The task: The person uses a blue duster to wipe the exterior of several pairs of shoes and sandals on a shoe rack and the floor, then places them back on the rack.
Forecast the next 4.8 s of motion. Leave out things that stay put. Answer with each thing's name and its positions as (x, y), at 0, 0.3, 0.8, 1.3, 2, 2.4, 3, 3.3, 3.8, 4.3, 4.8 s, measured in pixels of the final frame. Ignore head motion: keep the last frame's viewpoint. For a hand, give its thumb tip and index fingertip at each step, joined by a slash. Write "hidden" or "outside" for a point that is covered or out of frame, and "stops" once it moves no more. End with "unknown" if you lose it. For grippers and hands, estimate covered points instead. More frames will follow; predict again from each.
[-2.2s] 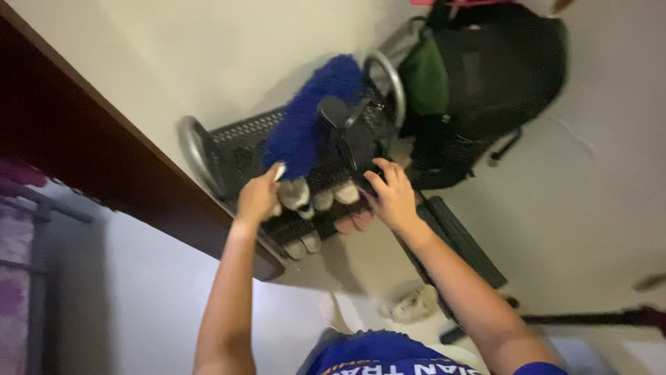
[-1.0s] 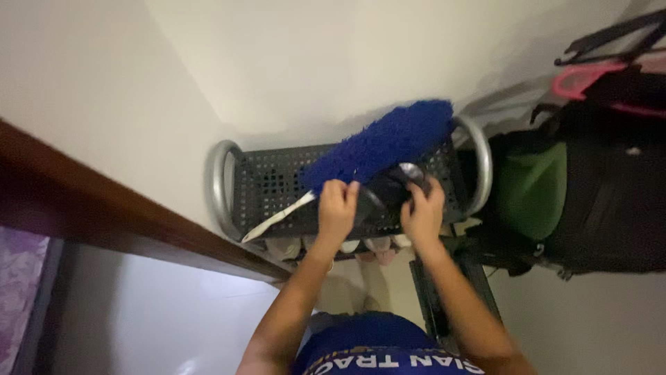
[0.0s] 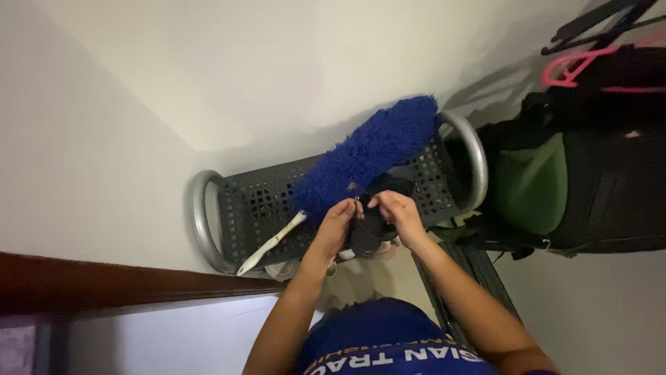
black strappy sandal: (377, 217) (371, 219) (370, 221) (368, 224) (358, 224) (349, 221) (320, 320) stops
black strappy sandal: hidden hidden hidden hidden hidden hidden (406, 317) (406, 317) (406, 317) (394, 319) (437, 368)
left hand: (352, 202)/(358, 213) (354, 209)/(359, 216) (353, 209)/(359, 219) (354, 213)/(361, 220) (348, 214)/(346, 202) (338, 260)/(340, 247) (397, 339)/(407, 336) outside (393, 351)/(398, 337) (396, 340)/(401, 338) (429, 352)/(425, 335)
right hand: (385, 196)/(374, 206) (368, 209)/(365, 214) (367, 214)/(362, 218) (367, 217)/(367, 216) (374, 216)/(377, 213) (386, 226)/(388, 219) (425, 344)/(430, 340) outside outside outside outside

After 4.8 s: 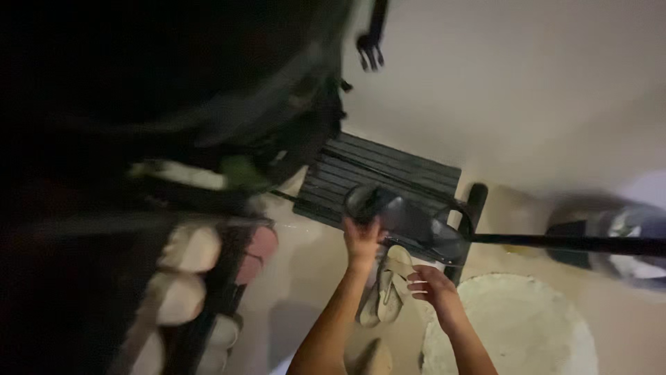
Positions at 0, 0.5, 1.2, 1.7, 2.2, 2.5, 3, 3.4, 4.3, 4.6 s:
black strappy sandal: (404, 222) outside outside outside hidden hidden hidden outside outside outside
left hand: (378, 219)/(360, 204) (260, 358)/(223, 305) outside unknown
right hand: (429, 269)/(416, 268) (364, 368)/(344, 348) outside unknown

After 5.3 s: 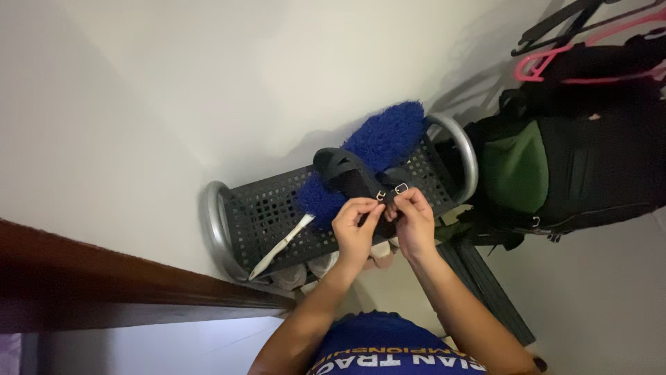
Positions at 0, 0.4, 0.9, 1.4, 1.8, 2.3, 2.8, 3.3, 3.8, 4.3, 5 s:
black strappy sandal: (387, 206) (387, 206) (387, 206) (387, 206) (387, 206) (360, 216) (344, 263) (410, 365) outside outside (288, 305)
black strappy sandal: (354, 180) (351, 178) (350, 178) (349, 179) (369, 173) (368, 173) (367, 209) (408, 277) (398, 355) (345, 339) (311, 293)
left hand: (380, 208)/(375, 206) (376, 206)/(370, 208) (374, 207)/(368, 212) (369, 199)/(362, 204) (340, 187)/(337, 184) (366, 241)/(336, 214) (320, 280)/(306, 250) (342, 322)/(340, 282) outside/(346, 356) outside/(315, 351) (286, 302)/(281, 286)
right hand: (399, 197)/(401, 200) (396, 194)/(398, 198) (397, 191)/(397, 198) (391, 197)/(388, 198) (389, 208)/(396, 185) (386, 211)/(410, 179) (406, 236)/(418, 181) (430, 318)/(441, 283) outside/(420, 374) (356, 372)/(366, 349) (321, 300)/(319, 296)

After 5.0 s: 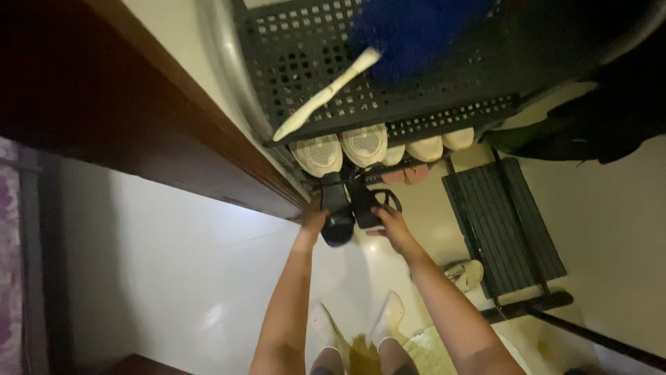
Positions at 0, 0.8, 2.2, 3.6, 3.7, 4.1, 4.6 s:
black strappy sandal: (335, 208) (319, 193) hidden hidden hidden hidden hidden
black strappy sandal: (363, 200) (348, 185) hidden hidden hidden hidden hidden
left hand: (329, 209)/(324, 190) (320, 200)/(316, 194) (332, 173)/(324, 170) (359, 208)/(360, 205) (361, 204)/(366, 206) (349, 177)/(345, 173) (345, 178)/(342, 169)
right hand: (376, 209)/(372, 205) (341, 197)/(350, 182) (338, 183)/(349, 173) (373, 235)/(368, 228) (381, 239)/(376, 232) (415, 263)/(408, 257) (429, 273)/(423, 268)

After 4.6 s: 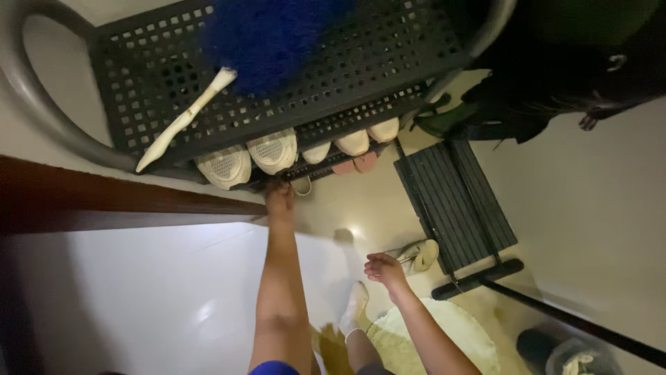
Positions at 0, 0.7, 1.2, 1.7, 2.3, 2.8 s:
left hand: (281, 179)/(277, 170) (245, 176)/(243, 170) (244, 177)/(240, 172) (254, 180)/(245, 185) (282, 179)/(280, 179) (274, 173)/(279, 173)
right hand: (374, 262)/(369, 257) (321, 225)/(315, 222) (291, 185)/(289, 186) (270, 177)/(276, 172) (303, 166)/(307, 156) (297, 180)/(293, 170)

